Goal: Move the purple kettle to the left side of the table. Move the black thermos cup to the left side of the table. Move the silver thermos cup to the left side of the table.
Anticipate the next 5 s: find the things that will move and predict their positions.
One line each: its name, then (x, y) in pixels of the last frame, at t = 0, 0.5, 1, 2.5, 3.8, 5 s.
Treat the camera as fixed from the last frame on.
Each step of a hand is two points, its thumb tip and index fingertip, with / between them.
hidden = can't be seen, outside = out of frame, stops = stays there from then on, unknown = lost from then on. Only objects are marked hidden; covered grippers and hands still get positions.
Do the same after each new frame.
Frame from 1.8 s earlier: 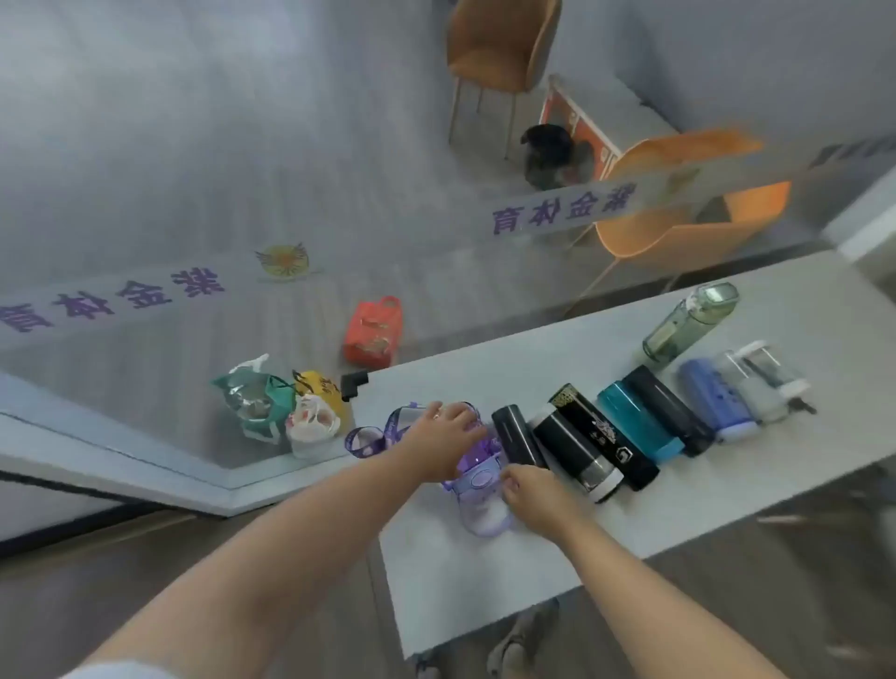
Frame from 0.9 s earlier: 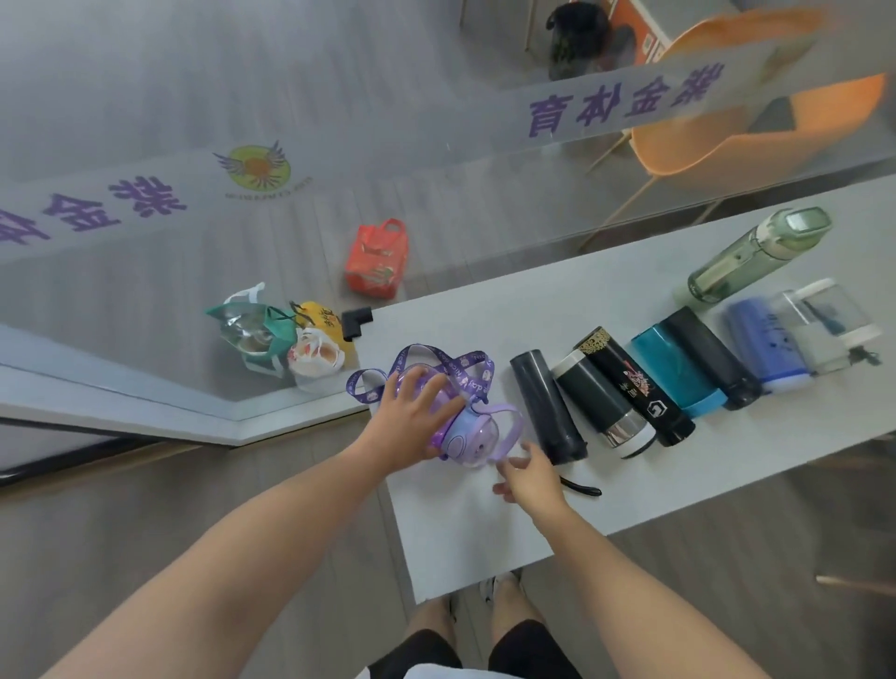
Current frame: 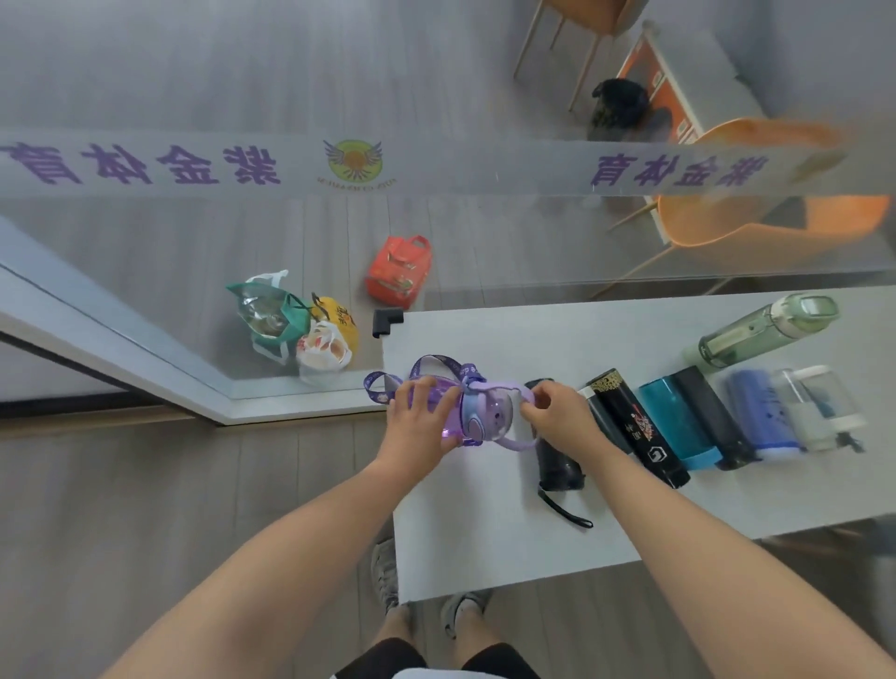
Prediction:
black thermos with wrist strap: (557, 455) (557, 455) (557, 455) (546, 404) (529, 416) (529, 416)
silver-banded dark thermos: (606, 420) (606, 420) (606, 420) (606, 420) (619, 440) (598, 406)
left hand: (460, 439)/(452, 391) (430, 468)/(423, 418) (473, 470)/(472, 459) (548, 411)/(543, 397) (637, 494)/(622, 468) (657, 498)/(642, 480)
right hand: (524, 404)/(531, 411) (462, 375)/(453, 368) (568, 408)/(568, 417) (591, 402)/(582, 387) (637, 490)/(627, 436) (691, 481)/(668, 441)

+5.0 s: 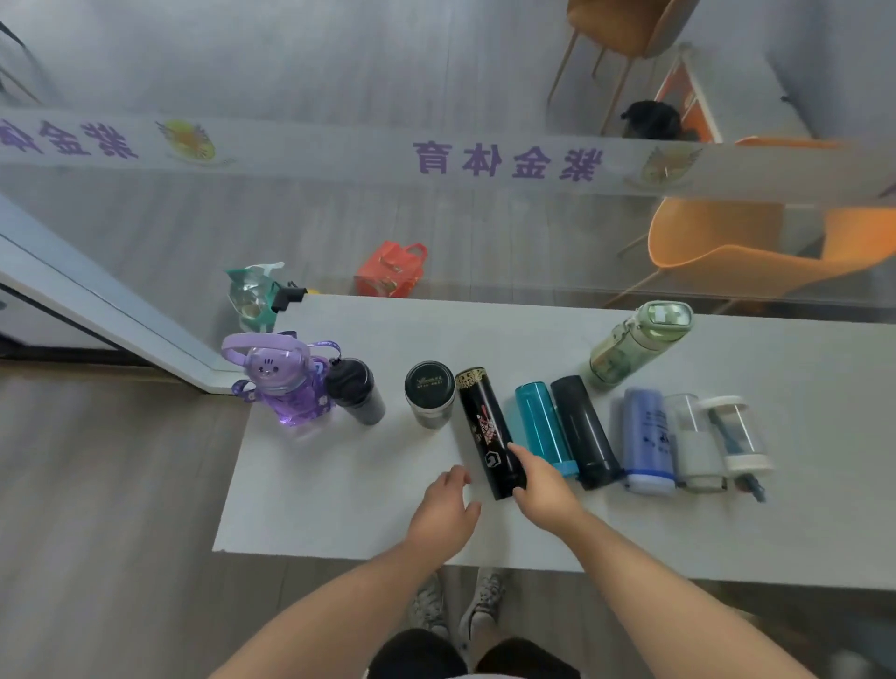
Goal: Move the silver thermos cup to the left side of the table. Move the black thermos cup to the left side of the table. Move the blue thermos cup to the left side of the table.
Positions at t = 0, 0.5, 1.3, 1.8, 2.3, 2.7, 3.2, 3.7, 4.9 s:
black thermos with gold pattern: (490, 431) (491, 432) (507, 388) stops
teal blue thermos: (545, 428) (545, 428) (545, 428) (545, 428) (546, 433) (563, 453) (561, 428) (543, 432) (543, 432)
black thermos with flip lid: (585, 430) (585, 430) (585, 430) (585, 430) (585, 430) (585, 430) (585, 430) (587, 432) (626, 401)
left hand: (475, 499)/(469, 479) (497, 494)/(490, 473) (498, 397)/(504, 375) (518, 461)/(519, 451) (546, 484)/(541, 457) (564, 469)/(555, 441) (573, 468)/(577, 450) (588, 489)/(582, 466) (637, 446)/(639, 410)
right hand: (519, 489)/(510, 445) (497, 498)/(510, 445) (538, 382)/(532, 384) (584, 449)/(574, 443) (567, 479)/(560, 441) (589, 447)/(579, 436) (616, 436)/(604, 434) (615, 489)/(604, 439) (706, 463)/(693, 473)

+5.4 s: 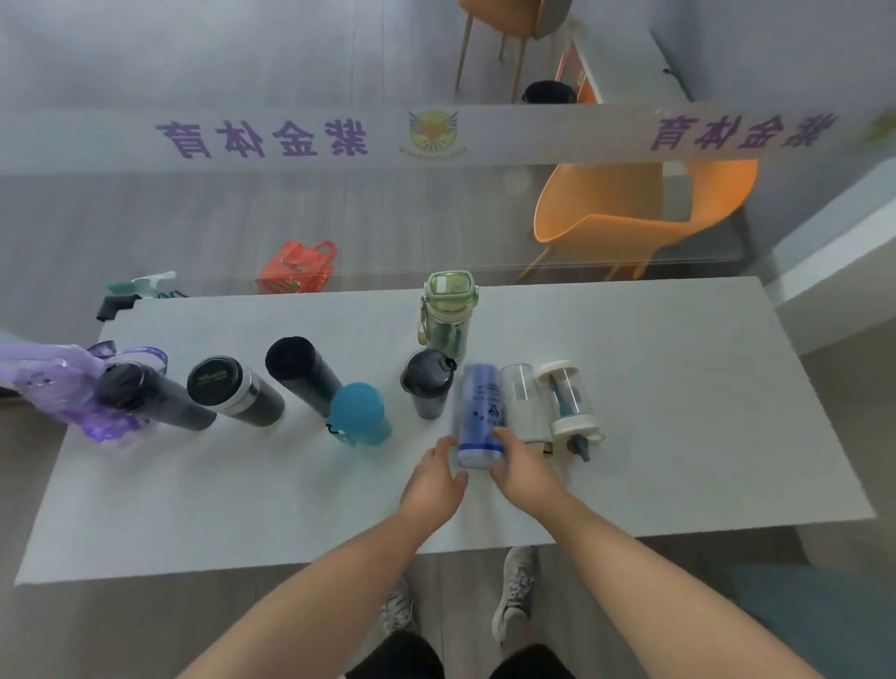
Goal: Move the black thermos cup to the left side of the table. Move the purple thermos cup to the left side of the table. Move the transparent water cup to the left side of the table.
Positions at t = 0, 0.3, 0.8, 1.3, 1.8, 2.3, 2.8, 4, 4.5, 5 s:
transparent cup with grey lid: (525, 406) (525, 406) (525, 406) (525, 406) (526, 410) (556, 447) (551, 414) stops
transparent cup with white lid and straw: (568, 402) (568, 402) (568, 402) (568, 402) (568, 402) (568, 402) (568, 402) (631, 402) (631, 375) (624, 385)
left hand: (461, 470)/(456, 441) (474, 460)/(463, 447) (489, 441)/(485, 422) (492, 459)/(489, 449) (523, 461)/(513, 440) (548, 462)/(535, 444) (550, 452)/(547, 421) (623, 436)/(623, 398) (610, 417)/(606, 391) (586, 416)/(577, 410)
right hand: (494, 460)/(494, 431) (487, 458)/(494, 434) (513, 414)/(507, 399) (563, 434)/(554, 424) (548, 457)/(547, 425) (576, 437)/(572, 433) (592, 411)/(582, 405) (670, 405)/(671, 414) (673, 382)/(667, 391) (666, 377)/(682, 401)

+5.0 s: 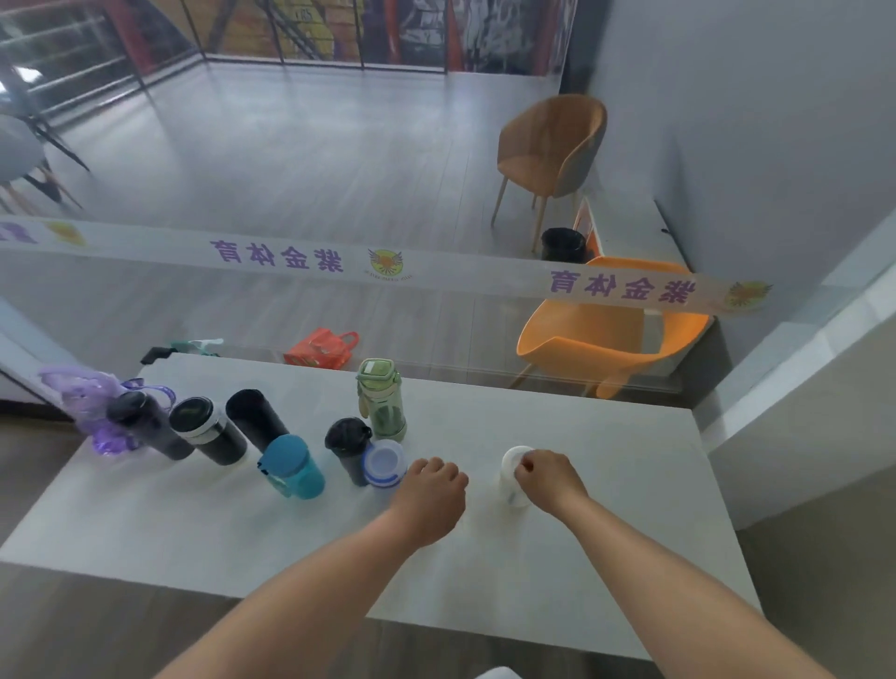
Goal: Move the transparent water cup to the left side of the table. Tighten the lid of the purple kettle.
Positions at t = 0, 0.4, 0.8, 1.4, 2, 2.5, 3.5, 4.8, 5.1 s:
purple kettle with strap: (95, 410) (95, 410) (95, 410) (96, 406) (122, 406) (146, 374) (159, 339) stops
left hand: (451, 488)/(450, 484) (261, 515)/(265, 510) (84, 505)/(111, 495) (25, 434)/(43, 413) (54, 434)/(87, 389) (85, 403)/(116, 362) (114, 365)/(137, 328) (113, 360)/(121, 361) (105, 401)/(123, 385)
right hand: (525, 467)/(530, 488) (337, 469)/(335, 485) (157, 451)/(156, 467) (65, 375)/(78, 368) (100, 369)/(104, 371) (130, 340)/(130, 342) (151, 313)/(158, 316) (160, 343)/(163, 354) (109, 401)/(156, 385)

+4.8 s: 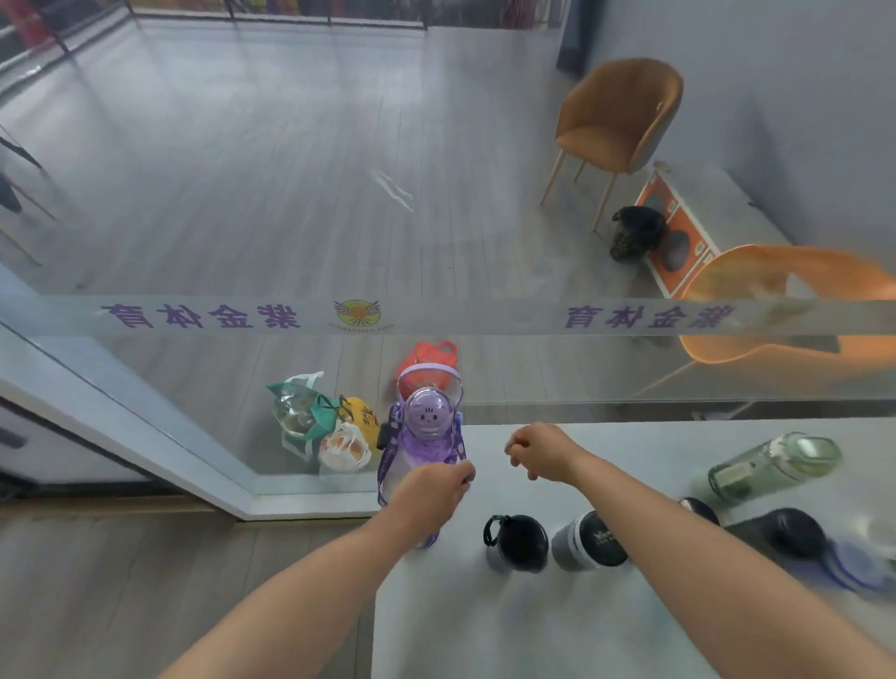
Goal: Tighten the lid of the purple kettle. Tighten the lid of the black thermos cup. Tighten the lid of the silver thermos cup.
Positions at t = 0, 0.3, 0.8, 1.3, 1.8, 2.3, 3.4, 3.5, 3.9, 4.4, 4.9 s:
black thermos with wrist strap: (518, 543) (515, 544) (509, 519) (526, 448) (524, 421) (537, 425) (548, 424) (548, 424) (548, 424) (548, 425) (536, 427)
silver-banded dark thermos: (588, 542) (588, 542) (588, 542) (588, 542) (588, 542) (588, 542) (599, 487) (601, 470) (596, 436) (591, 426) (592, 425)
left hand: (464, 479)/(465, 476) (493, 541)/(503, 515) (500, 530)/(503, 498) (517, 459)/(512, 440) (513, 432)/(507, 414) (525, 445)/(524, 432) (605, 503)/(600, 475) (608, 487)/(602, 460) (579, 451)/(575, 409) (542, 438)/(538, 397) (545, 438)/(539, 391)
right hand: (519, 447)/(514, 459) (512, 544)/(524, 503) (517, 542)/(520, 500) (535, 460)/(530, 423) (531, 435)/(523, 397) (555, 435)/(547, 400) (625, 501)/(615, 463) (627, 485)/(613, 446) (621, 445)/(607, 408) (609, 435)/(598, 399) (607, 438)/(593, 394)

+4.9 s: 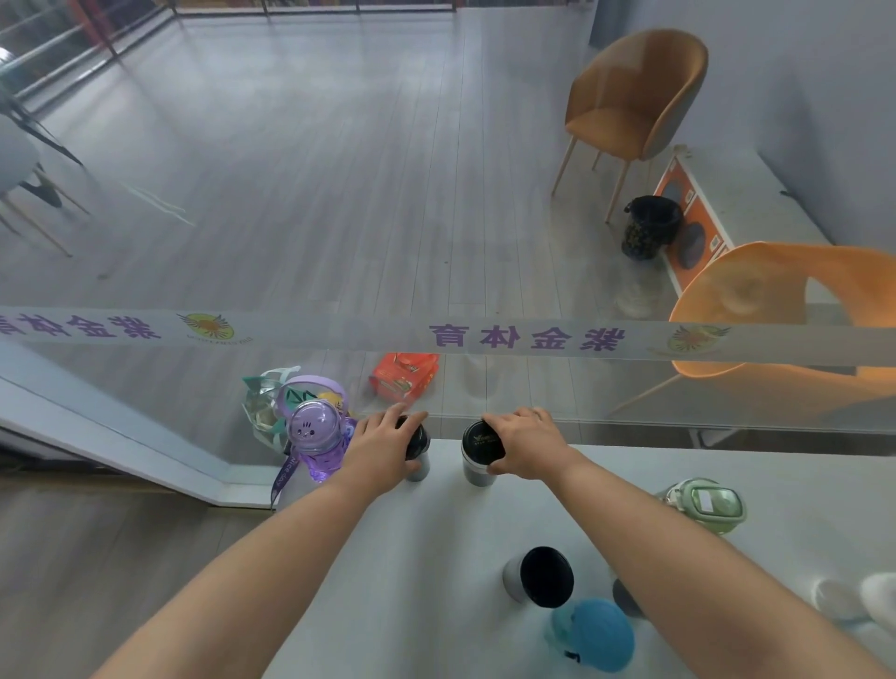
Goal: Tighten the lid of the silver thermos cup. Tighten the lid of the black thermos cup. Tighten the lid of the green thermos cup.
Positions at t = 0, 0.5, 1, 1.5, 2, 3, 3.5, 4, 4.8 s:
black thermos with gold pattern: (538, 577) (538, 577) (540, 547) (557, 465) (560, 454) (578, 455) (584, 449) (589, 438) (594, 453)
green translucent bottle: (703, 505) (703, 505) (703, 505) (703, 505) (703, 505) (703, 505) (690, 532) (685, 512) (653, 465)
left hand: (420, 463)/(421, 411) (503, 557)/(506, 525) (539, 584)/(546, 543) (567, 478)/(566, 449) (564, 463)/(563, 433) (564, 464)/(567, 437) (625, 518)/(627, 493) (600, 481)/(600, 443) (597, 483)/(594, 442)
right hand: (487, 468)/(486, 417) (518, 554)/(535, 496) (557, 591)/(560, 537) (582, 478)/(579, 447) (578, 461)/(575, 429) (593, 458)/(590, 410) (682, 520)/(680, 455) (689, 514)/(670, 456) (653, 469)/(639, 416)

